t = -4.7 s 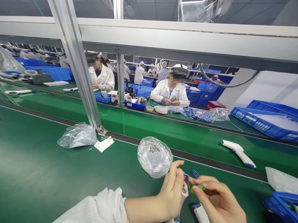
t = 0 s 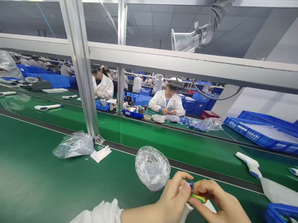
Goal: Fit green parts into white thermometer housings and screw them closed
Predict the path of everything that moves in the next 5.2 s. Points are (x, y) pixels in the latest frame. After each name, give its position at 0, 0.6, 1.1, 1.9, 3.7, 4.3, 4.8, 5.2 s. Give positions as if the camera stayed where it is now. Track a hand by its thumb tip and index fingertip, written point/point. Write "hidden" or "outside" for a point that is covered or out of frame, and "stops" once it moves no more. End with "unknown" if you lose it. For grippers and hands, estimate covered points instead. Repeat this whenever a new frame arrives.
white and blue thermometer: (186, 209) (179, 202) (176, 207) (182, 211) (235, 173) stops
white and blue thermometer: (210, 207) (210, 207) (210, 207) (210, 207) outside outside outside outside
pair of green batteries: (198, 198) (184, 192) hidden hidden hidden hidden hidden hidden
green and silver battery pair: hidden hidden hidden hidden hidden (200, 195) (200, 201) (196, 200)
left hand: (186, 182)/(192, 180) (169, 168)/(182, 170) unknown
right hand: (193, 195)/(199, 197) (192, 184)/(190, 172) (187, 197)/(180, 181) (188, 202)/(180, 185) unknown

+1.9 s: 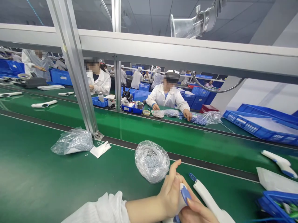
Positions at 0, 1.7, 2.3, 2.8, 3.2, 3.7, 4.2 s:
white and blue thermometer: (181, 202) (235, 163) stops
white and blue thermometer: (210, 203) (184, 207) (182, 210) (183, 215) (182, 214) (182, 216) (181, 211)
green and silver battery pair: hidden hidden (199, 184) (198, 190) (195, 189) (201, 189) (186, 177)
left hand: (175, 175)/(180, 161) (205, 181)/(208, 185) (185, 170)/(189, 166) (185, 172)/(190, 168) (186, 174)/(192, 170) (187, 175)/(193, 171) (179, 168)/(185, 167)

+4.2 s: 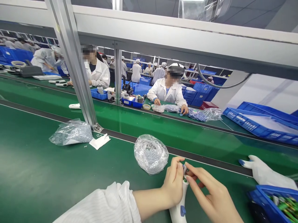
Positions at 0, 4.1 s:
white and blue thermometer: (180, 203) (191, 202)
green and silver battery pair: (185, 171) (200, 202)
left hand: (178, 162)/(183, 161) (190, 191)/(195, 179)
right hand: (190, 177)/(185, 167) (203, 193)/(209, 179)

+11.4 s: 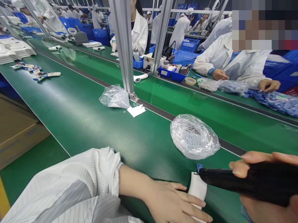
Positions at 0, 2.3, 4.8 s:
white and blue thermometer: (197, 193) (253, 200) (262, 218)
black electric screwdriver: (251, 181) outside outside
left hand: outside (275, 210)/(246, 189) (268, 172)/(265, 198)
right hand: outside/(276, 159) outside unknown

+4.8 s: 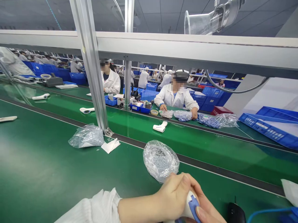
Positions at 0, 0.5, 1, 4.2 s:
white and blue thermometer: (189, 208) (181, 193) (209, 151) (209, 151)
white and blue thermometer: (160, 127) (160, 127) (160, 127) (181, 205)
black electric screwdriver: (236, 214) hidden hidden (245, 207)

